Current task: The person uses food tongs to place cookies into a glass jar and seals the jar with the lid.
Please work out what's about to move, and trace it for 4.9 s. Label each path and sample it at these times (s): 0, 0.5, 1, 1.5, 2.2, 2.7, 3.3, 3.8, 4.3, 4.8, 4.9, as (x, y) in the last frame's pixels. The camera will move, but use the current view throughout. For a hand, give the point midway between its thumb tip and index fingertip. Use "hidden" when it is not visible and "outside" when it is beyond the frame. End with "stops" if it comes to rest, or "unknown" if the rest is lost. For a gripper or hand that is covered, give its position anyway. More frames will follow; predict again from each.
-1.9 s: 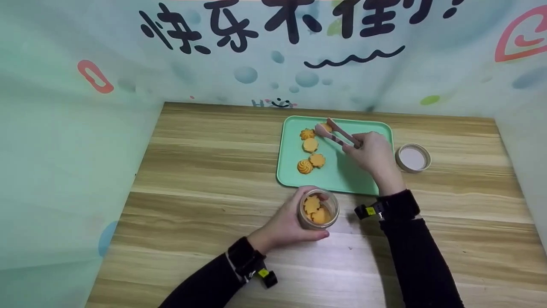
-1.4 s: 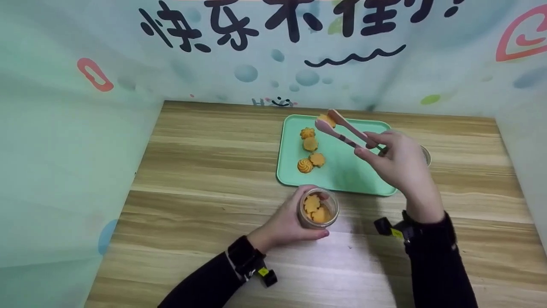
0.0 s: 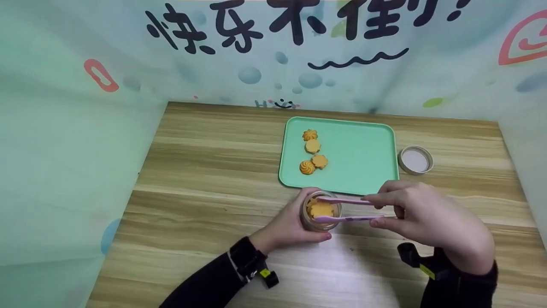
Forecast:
pink food tongs: (361, 210) (359, 208) (361, 207) (363, 198) (350, 162) (350, 165) (350, 168) (348, 171) (364, 167) (365, 207) (363, 208)
flower-shaped cookie: (320, 161) (320, 161) (320, 161) (320, 161) (320, 161) (320, 161) (321, 161) (321, 164) (332, 157) (326, 204) (325, 206)
right hand: (366, 209) (365, 207) (367, 205) (369, 197) (351, 161) (351, 164) (350, 166) (350, 169) (370, 169) (372, 206) (369, 207)

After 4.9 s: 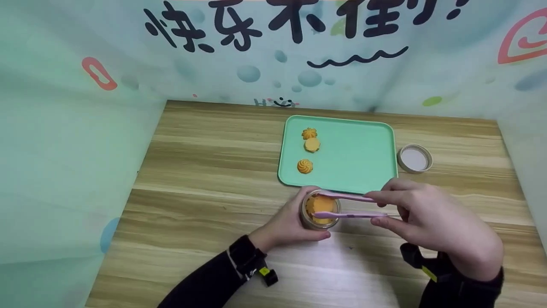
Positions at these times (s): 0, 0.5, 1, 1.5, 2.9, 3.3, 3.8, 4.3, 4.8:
pink food tongs: (362, 207) (355, 209) (355, 209) (358, 201) (331, 170) (330, 171) (329, 171) (330, 171) (341, 164)
round swirl cookie: (304, 166) (304, 166) (304, 166) (304, 166) (304, 166) (304, 165) (304, 165) (305, 165) (312, 154)
right hand: (367, 206) (360, 205) (359, 206) (364, 197) (332, 167) (332, 167) (331, 168) (332, 168) (346, 164)

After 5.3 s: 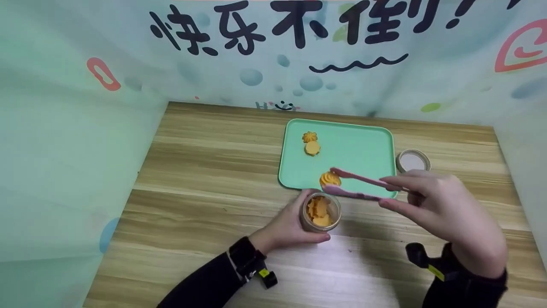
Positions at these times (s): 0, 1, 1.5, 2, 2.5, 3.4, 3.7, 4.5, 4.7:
pink food tongs: (369, 189) (365, 215) (365, 211) (362, 208) (350, 167) (336, 158) (335, 158) (346, 157) (350, 161)
round swirl cookie: (330, 180) (325, 210) stops
right hand: (379, 188) (370, 213) (370, 210) (369, 205) (358, 166) (338, 154) (338, 155) (348, 155) (353, 160)

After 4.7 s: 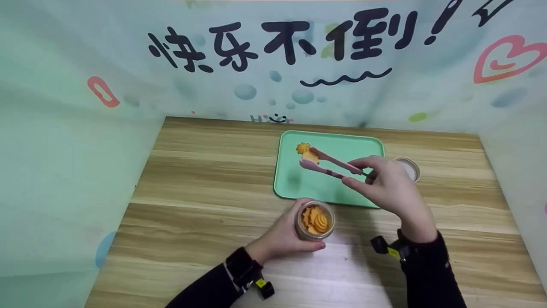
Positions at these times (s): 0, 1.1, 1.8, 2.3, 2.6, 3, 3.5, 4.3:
pink food tongs: (341, 170) (354, 218) (350, 219) (352, 222) (351, 210) (352, 196) (345, 178) (327, 152)
flat scalloped cookie: (310, 157) (319, 217) (316, 217) (317, 220) (311, 226) stops
right hand: (344, 169) (360, 216) (356, 216) (358, 217) (358, 207) (359, 194) (352, 177) (328, 150)

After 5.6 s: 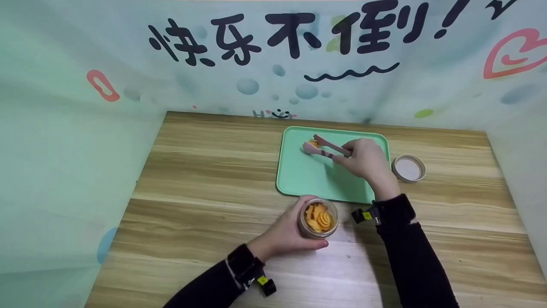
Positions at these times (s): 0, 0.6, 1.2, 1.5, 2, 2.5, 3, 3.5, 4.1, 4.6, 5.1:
pink food tongs: (333, 151) (359, 158) (366, 213) (365, 213) (363, 215) (364, 215) (370, 221) (362, 221) (356, 214) (362, 177) (362, 196)
ridged star-shaped cookie: (313, 145) (322, 145) (323, 210) (324, 209) (323, 211) (322, 211) (325, 215) stops
right hand: (335, 152) (364, 159) (375, 208) (374, 209) (372, 210) (372, 211) (379, 219) (368, 218) (363, 210) (365, 179) (367, 196)

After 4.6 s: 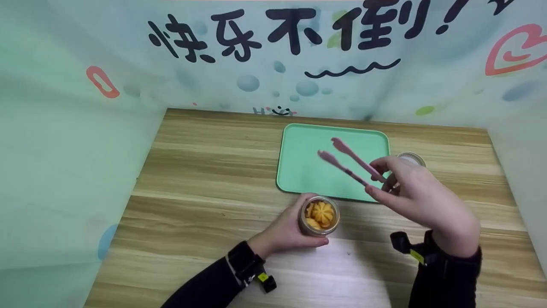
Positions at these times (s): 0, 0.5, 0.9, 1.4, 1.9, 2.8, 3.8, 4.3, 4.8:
pink food tongs: (362, 172) (363, 192) (356, 210) (358, 218) (364, 225) stops
glass jar: (319, 216) (318, 216) (313, 218) (311, 222) (304, 220) stops
round beige jar lid: (412, 160) (412, 160) (412, 160) (412, 160) (412, 160) (410, 164) (340, 193) (316, 207) (311, 210)
ridged star-shaped cookie: (322, 212) (322, 212) (317, 215) (315, 218) (309, 217) (311, 212) (311, 212) hidden hidden
left hand: (323, 214) (323, 214) (319, 215) (317, 218) (311, 218) (312, 213) stops
right hand: (366, 176) (368, 193) (357, 211) (359, 219) (363, 221) (402, 155) (336, 189) (311, 203) (309, 208)

